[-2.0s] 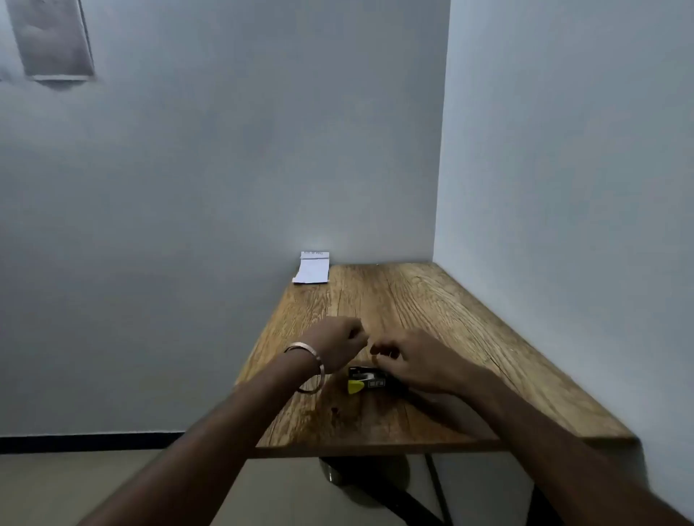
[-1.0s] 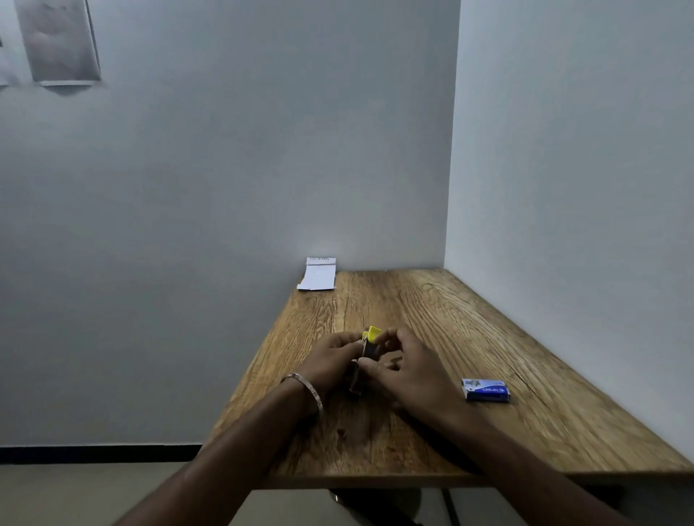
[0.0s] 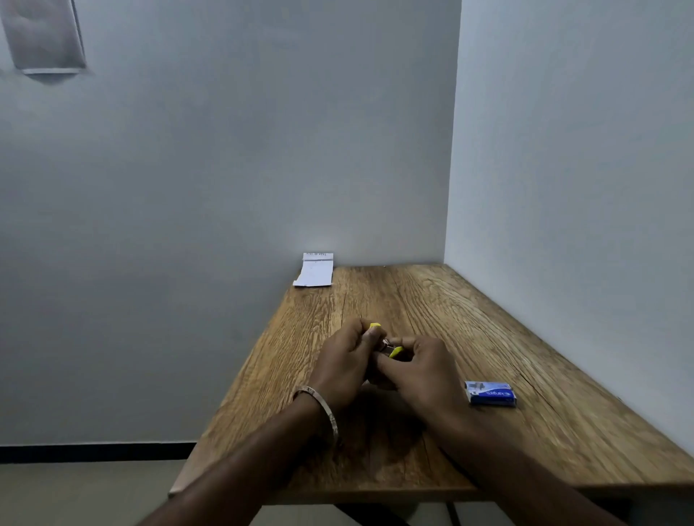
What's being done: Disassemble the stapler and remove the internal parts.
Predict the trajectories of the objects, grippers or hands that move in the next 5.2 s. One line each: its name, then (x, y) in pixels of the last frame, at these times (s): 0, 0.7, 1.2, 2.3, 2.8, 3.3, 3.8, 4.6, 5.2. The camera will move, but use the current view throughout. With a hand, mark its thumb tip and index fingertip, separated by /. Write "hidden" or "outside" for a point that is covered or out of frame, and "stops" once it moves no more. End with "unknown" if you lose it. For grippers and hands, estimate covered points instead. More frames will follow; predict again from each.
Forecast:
metal stapler with yellow tips: (384, 348) (348, 357) (336, 376) (349, 377) (340, 371) (339, 369) (355, 366) (373, 361) (370, 363)
left hand: (375, 327)/(381, 338) (323, 326)/(342, 332) (376, 328)/(380, 351) (376, 331)/(383, 353) (369, 333)/(376, 355) (377, 343)/(386, 354) (370, 323)/(385, 364) (368, 363)/(365, 355) (367, 365)/(364, 355)
right hand: (370, 352)/(372, 348) (351, 375)/(366, 376) (367, 332)/(369, 310) (376, 333)/(376, 335) (352, 350)/(355, 348) (385, 334)/(378, 308) (399, 345)/(391, 338) (397, 355)/(384, 346) (389, 356)/(380, 352)

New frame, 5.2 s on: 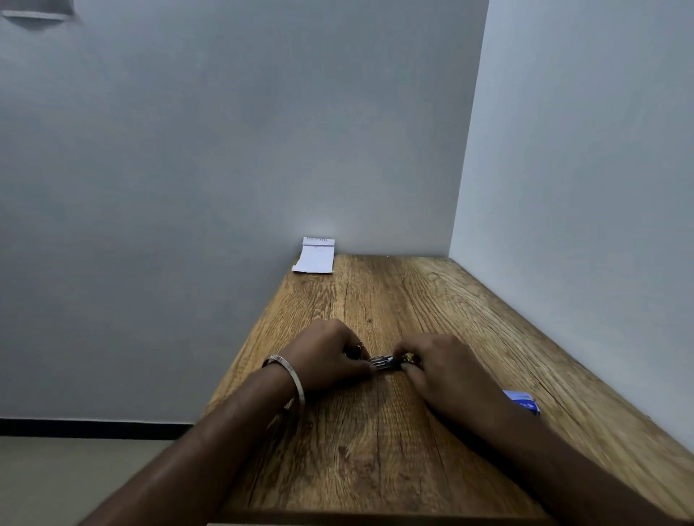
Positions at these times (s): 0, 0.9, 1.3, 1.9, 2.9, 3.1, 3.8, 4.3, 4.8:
metal stapler with yellow tips: (377, 363) (375, 363) (375, 361) (424, 325) (397, 338) (392, 349) (389, 364) (374, 370) (374, 370)
short strip of staples: hidden hidden hidden hidden hidden hidden (434, 349) (442, 351) (456, 360)
left hand: (373, 365)/(369, 353) (373, 365)/(367, 354) (370, 365)/(367, 353) (382, 322)/(389, 326) (373, 349)/(373, 345) (368, 356)/(369, 350) (374, 372)/(375, 362) (368, 320)/(358, 341) (351, 297)/(357, 320)
right hand: (399, 357)/(388, 352) (399, 353)/(384, 354) (394, 355)/(382, 326) (414, 323)/(388, 313) (417, 338)/(408, 332) (422, 339)/(413, 337) (437, 348)/(428, 340) (444, 355)/(434, 344) (460, 338)/(452, 323)

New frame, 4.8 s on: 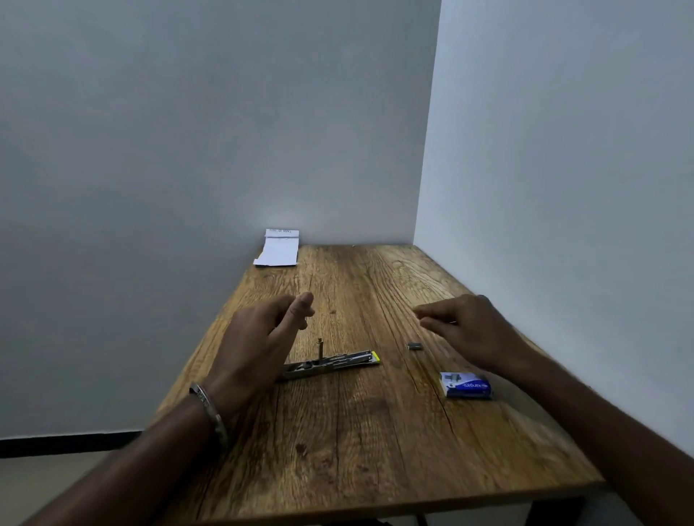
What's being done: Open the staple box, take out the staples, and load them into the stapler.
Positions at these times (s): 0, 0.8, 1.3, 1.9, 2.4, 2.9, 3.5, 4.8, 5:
blue staple box: (465, 385) (430, 382) (427, 384) (404, 381) (415, 387) (418, 389) stops
short strip of staples: hidden hidden hidden hidden hidden (430, 370) (427, 331) (332, 360) (331, 361)
left hand: (305, 290)/(315, 313) (408, 366)/(411, 374) (419, 374)/(415, 374) (388, 378)/(386, 367) (395, 392)/(398, 366) (397, 393)/(398, 367) (386, 365)/(383, 342) (314, 371)/(315, 355) (314, 372)/(315, 356)
right hand: (420, 324)/(412, 310) (417, 392)/(407, 366) (414, 395)/(404, 363) (425, 395)/(412, 358) (433, 383)/(422, 376) (433, 371)/(432, 364) (436, 331)/(422, 324) (343, 358)/(337, 350) (343, 359)/(337, 353)

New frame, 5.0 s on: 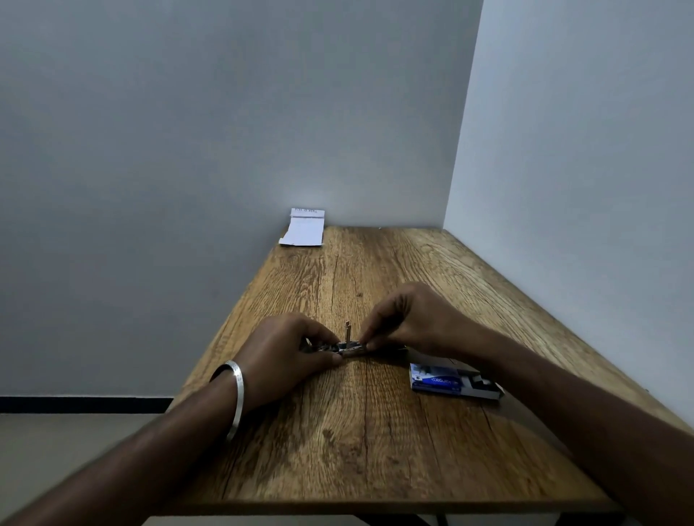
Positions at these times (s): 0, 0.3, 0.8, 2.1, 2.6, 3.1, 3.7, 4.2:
metal stapler with yellow tips: (342, 348) (341, 349) (340, 348) (347, 349) (339, 347) (357, 326) (355, 312) (409, 297)
left hand: (341, 355)/(342, 339) (340, 355)/(341, 338) (340, 354)/(341, 339) (338, 355)/(340, 342) (313, 360)/(312, 347) (336, 298)/(325, 278) (333, 282)/(326, 267) (403, 289)/(390, 284)
right hand: (371, 344)/(365, 337) (371, 345)/(362, 334) (377, 349)/(363, 341) (370, 339)/(363, 333) (381, 349)/(365, 327) (384, 339)/(380, 315) (397, 330)/(395, 298) (408, 281)/(400, 270)

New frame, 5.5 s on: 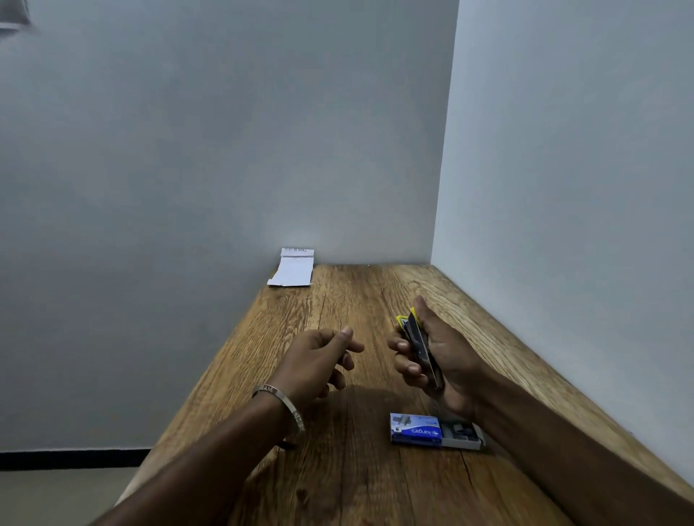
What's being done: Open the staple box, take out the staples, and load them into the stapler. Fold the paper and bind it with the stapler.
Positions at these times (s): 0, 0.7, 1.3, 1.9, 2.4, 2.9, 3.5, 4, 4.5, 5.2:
metal stapler with yellow tips: (420, 349) (425, 335) (408, 366) (406, 382) (407, 395) stops
white paper with printed text: (294, 268) (294, 268) (294, 268) (294, 268) (294, 268) (294, 268) (293, 264) (292, 274) (291, 300) (289, 336)
left hand: (349, 324)/(363, 349) (349, 328)/(360, 350) (351, 330)/(359, 349) (349, 332)/(355, 350) (355, 342)/(349, 372) (291, 291)/(285, 275) (294, 285)/(285, 285) (293, 296)/(286, 294) (289, 331)/(278, 334) (292, 381)/(286, 350)
right hand: (414, 293)/(400, 336) (430, 297)/(384, 306) (400, 378)/(390, 355) (386, 400)/(379, 365) (376, 339)/(374, 343) (309, 288)/(305, 265) (298, 287)/(297, 282) (304, 297)/(305, 298) (308, 329)/(313, 334) (308, 384)/(322, 380)

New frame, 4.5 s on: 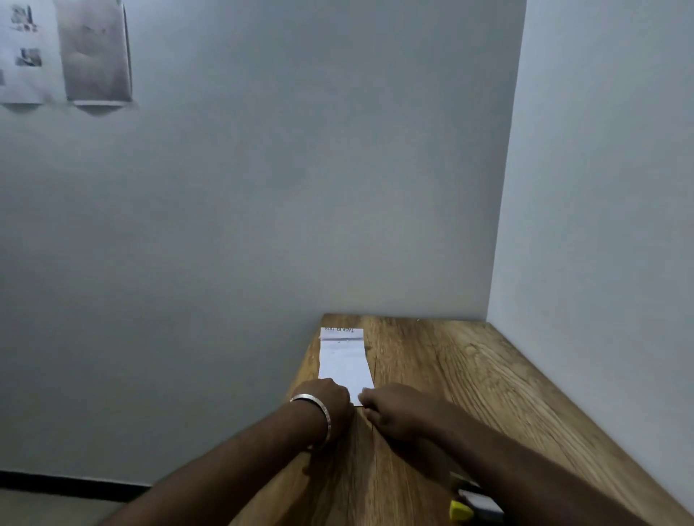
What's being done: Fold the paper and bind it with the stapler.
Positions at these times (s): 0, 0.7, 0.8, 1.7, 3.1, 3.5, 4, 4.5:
white paper with printed text: (345, 368) (348, 423) (348, 420) (346, 415) (348, 422) stops
left hand: (342, 405)/(330, 405) (352, 480)/(344, 437) (344, 482)/(343, 431) (345, 438)/(347, 439) (328, 464)/(319, 456) (325, 462)/(318, 440) (336, 472)/(366, 455) (337, 470)/(362, 450)
right hand: (364, 406)/(368, 411) (370, 486)/(384, 481) (369, 486)/(367, 450) (366, 457)/(367, 450) (389, 465)/(393, 464) (388, 464)/(388, 440) (355, 469)/(352, 464) (361, 465)/(365, 460)

